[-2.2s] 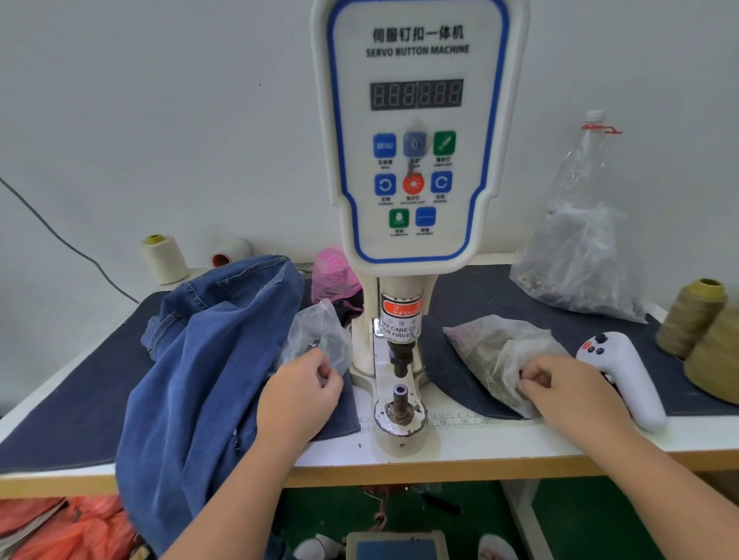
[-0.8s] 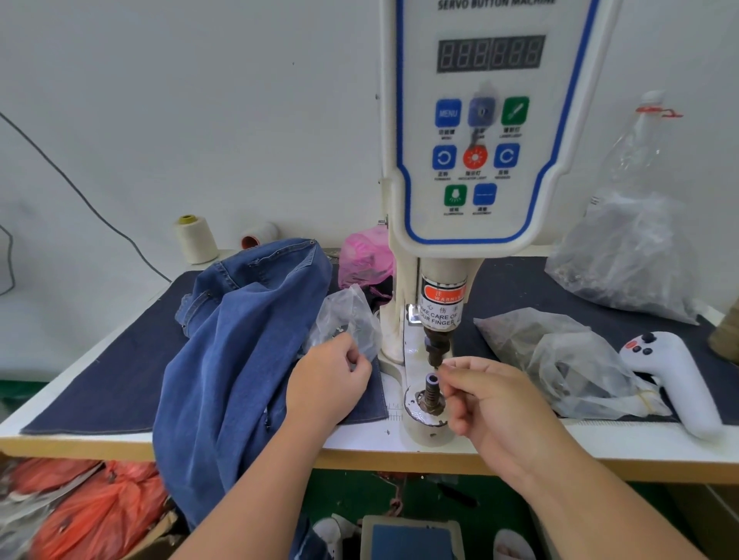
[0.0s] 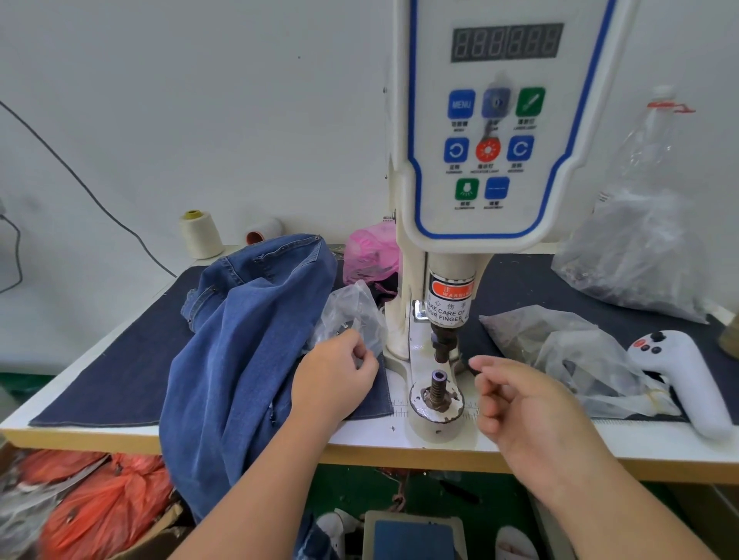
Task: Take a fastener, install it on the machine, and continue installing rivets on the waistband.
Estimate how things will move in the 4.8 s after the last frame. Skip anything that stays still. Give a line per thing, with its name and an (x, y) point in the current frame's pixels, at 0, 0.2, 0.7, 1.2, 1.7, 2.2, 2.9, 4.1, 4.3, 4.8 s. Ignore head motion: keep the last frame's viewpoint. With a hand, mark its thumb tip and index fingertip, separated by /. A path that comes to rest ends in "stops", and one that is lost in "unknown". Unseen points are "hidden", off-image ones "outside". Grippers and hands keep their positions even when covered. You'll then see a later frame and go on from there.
blue denim jeans: (242, 356) (242, 356) (242, 356) (242, 356) (242, 356) (242, 356) (242, 356) (263, 340) (260, 349) (245, 355)
small metal rivet tack: hidden hidden hidden hidden hidden (430, 360) (436, 369) (438, 375) stops
left hand: (365, 351)/(360, 361) (388, 373)/(393, 369) (373, 372)/(380, 372) (395, 373)/(394, 379) (375, 367)/(383, 371) (428, 356)/(431, 372) (425, 376)/(439, 369) (290, 312)/(269, 297) (272, 289)/(269, 272) (247, 355)/(240, 309)
right hand: (474, 377)/(462, 368) (520, 371)/(511, 367) (537, 387)/(527, 383) (533, 389)/(522, 383) (535, 393)/(521, 391) (532, 392)/(520, 392) (527, 396)/(515, 396) (512, 399)/(504, 400) (511, 398)/(502, 402) (476, 379)/(457, 388)

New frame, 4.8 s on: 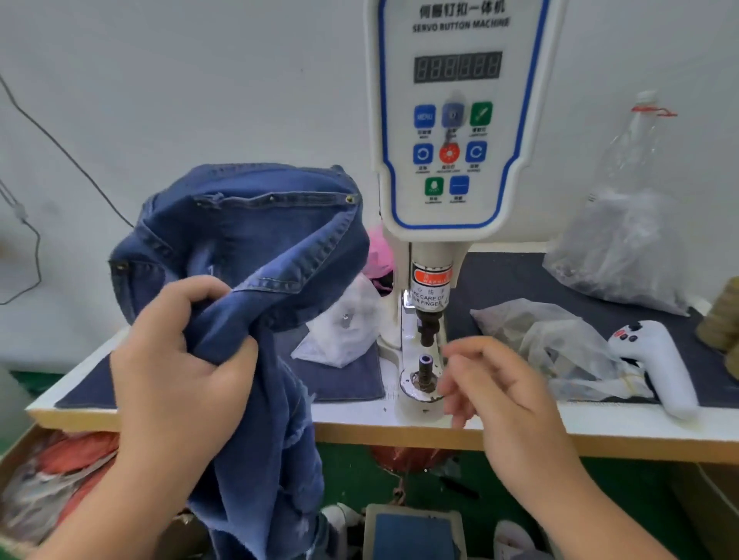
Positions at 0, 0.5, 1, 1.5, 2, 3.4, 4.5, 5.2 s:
blue denim jeans: (248, 323) (367, 412) (360, 419) (351, 427) (330, 427) (419, 448) (432, 443) (436, 434)
left hand: (251, 330)/(244, 288) (416, 517)/(416, 430) (292, 374)/(271, 340) (331, 361)/(358, 386) (280, 452)/(331, 398) (384, 365)/(413, 374) (404, 364)/(400, 379) (409, 364)/(402, 373)
right hand: (450, 354)/(434, 362) (420, 401)/(397, 352) (406, 444)/(380, 352) (360, 484)/(347, 373) (385, 413)/(369, 370) (479, 483)/(496, 466) (447, 365)/(460, 384) (456, 363)/(458, 374)

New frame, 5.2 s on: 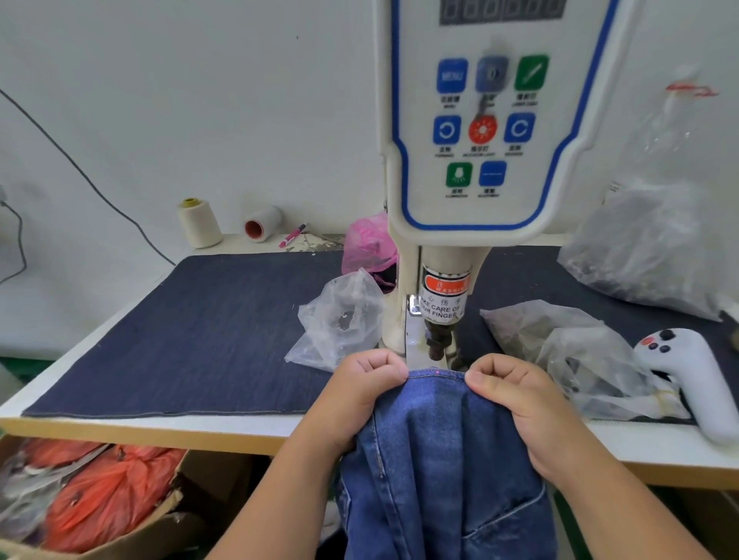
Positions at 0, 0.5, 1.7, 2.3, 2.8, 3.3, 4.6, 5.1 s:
blue denim jeans: (445, 464) (442, 498) (469, 501) (459, 502) (461, 498) (486, 520) (163, 311) (270, 381)
left hand: (414, 378)/(405, 388) (410, 377)/(407, 388) (410, 379)/(405, 388) (403, 377)/(401, 388) (402, 376)/(403, 388) (406, 375)/(405, 392) (143, 263)/(144, 268) (263, 304)/(237, 276)
right hand: (467, 379)/(470, 391) (456, 379)/(467, 393) (469, 385)/(471, 391) (470, 383)/(465, 387) (469, 381)/(464, 387) (463, 393)/(470, 383) (342, 439)/(325, 435) (530, 387)/(526, 383)

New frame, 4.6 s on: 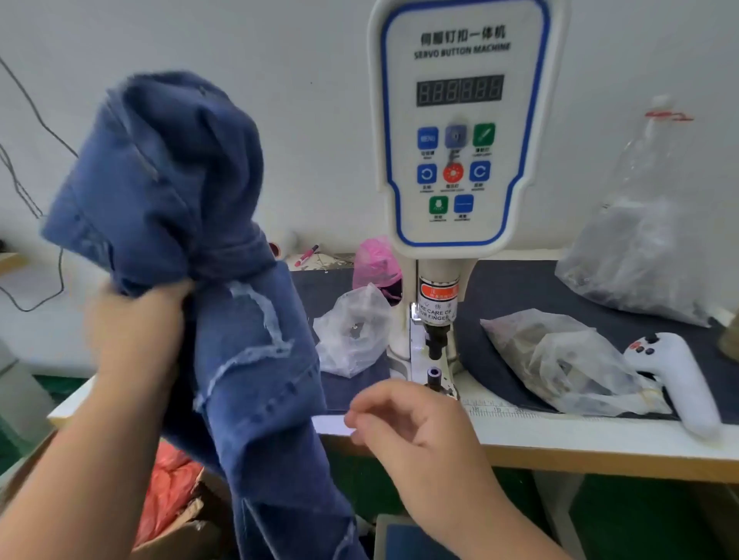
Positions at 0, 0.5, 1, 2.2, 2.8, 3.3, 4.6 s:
blue denim jeans: (219, 312) (291, 381) (269, 376) stops
left hand: (192, 279)/(189, 283) (283, 316)/(260, 292) (347, 335)/(348, 337) (382, 322)/(388, 330) (424, 360)/(430, 364) (430, 367)/(437, 367) (383, 349)/(394, 347)
right hand: (355, 420)/(341, 414) (521, 384)/(516, 379) (530, 389)/(521, 387) (533, 389)/(523, 389) (533, 388)/(523, 389) (533, 389)/(524, 390) (553, 383)/(542, 378)

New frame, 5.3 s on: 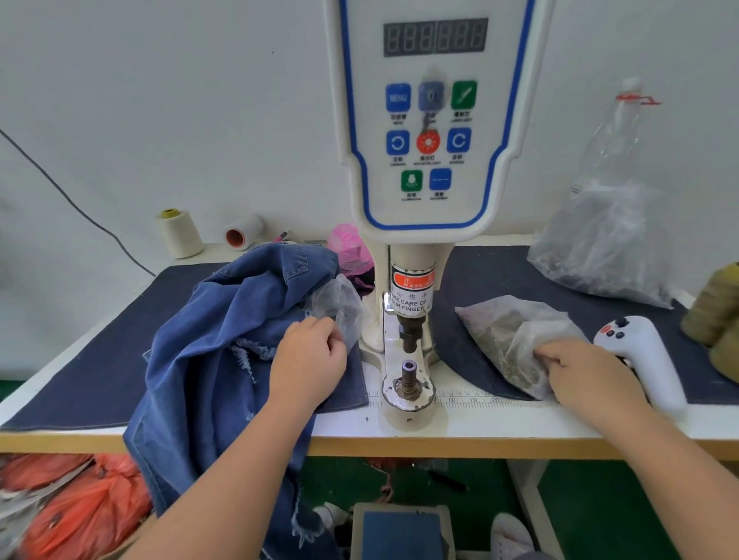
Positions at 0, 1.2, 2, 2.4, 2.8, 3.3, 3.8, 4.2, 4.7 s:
blue denim jeans: (225, 375) (225, 375) (225, 375) (225, 375) (225, 375) (225, 375) (225, 375) (225, 375) (262, 381)
left hand: (328, 341)/(332, 346) (329, 340)/(334, 346) (330, 338)/(334, 342) (331, 338)/(335, 344) (331, 338)/(335, 343) (331, 338)/(335, 344) (330, 338)/(334, 342) (333, 338)/(338, 339) (285, 266)/(246, 237)
right hand: (560, 361)/(544, 381) (535, 348)/(532, 358) (414, 358)/(414, 346) (412, 361)/(411, 347) (411, 368)/(411, 355) (406, 361)/(417, 347) (404, 361)/(420, 341) (406, 366)/(418, 344) (418, 388)/(417, 372)

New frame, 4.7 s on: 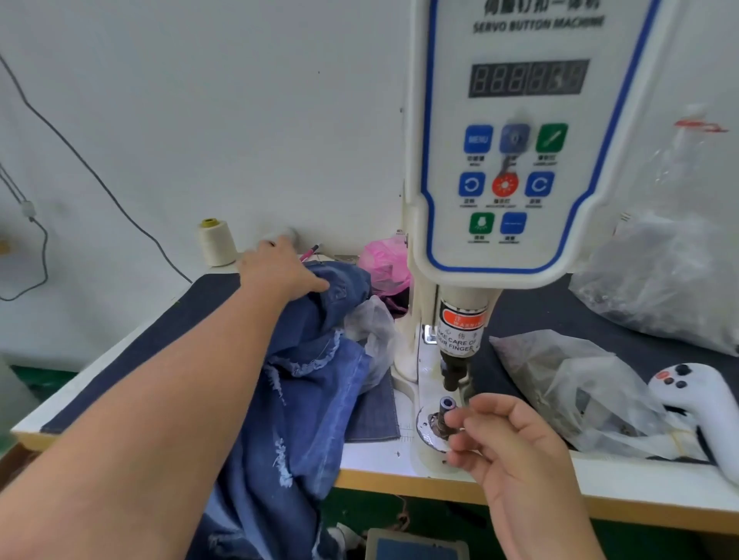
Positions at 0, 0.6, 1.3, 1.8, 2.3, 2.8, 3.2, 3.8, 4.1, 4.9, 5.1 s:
blue denim jeans: (289, 398) (254, 376) (433, 525) (395, 546) outside outside outside outside outside (434, 494) (427, 482)
left hand: (319, 284)/(282, 253) (264, 260)/(245, 233) outside/(425, 493) (230, 488)/(277, 463) outside/(409, 488) (404, 528)/(424, 438) (392, 513)/(419, 461) (381, 530)/(430, 484) outside/(487, 555) (401, 404)/(400, 393) (411, 407)/(400, 390)
right hand: (458, 429)/(457, 412) (448, 472)/(451, 460) unknown

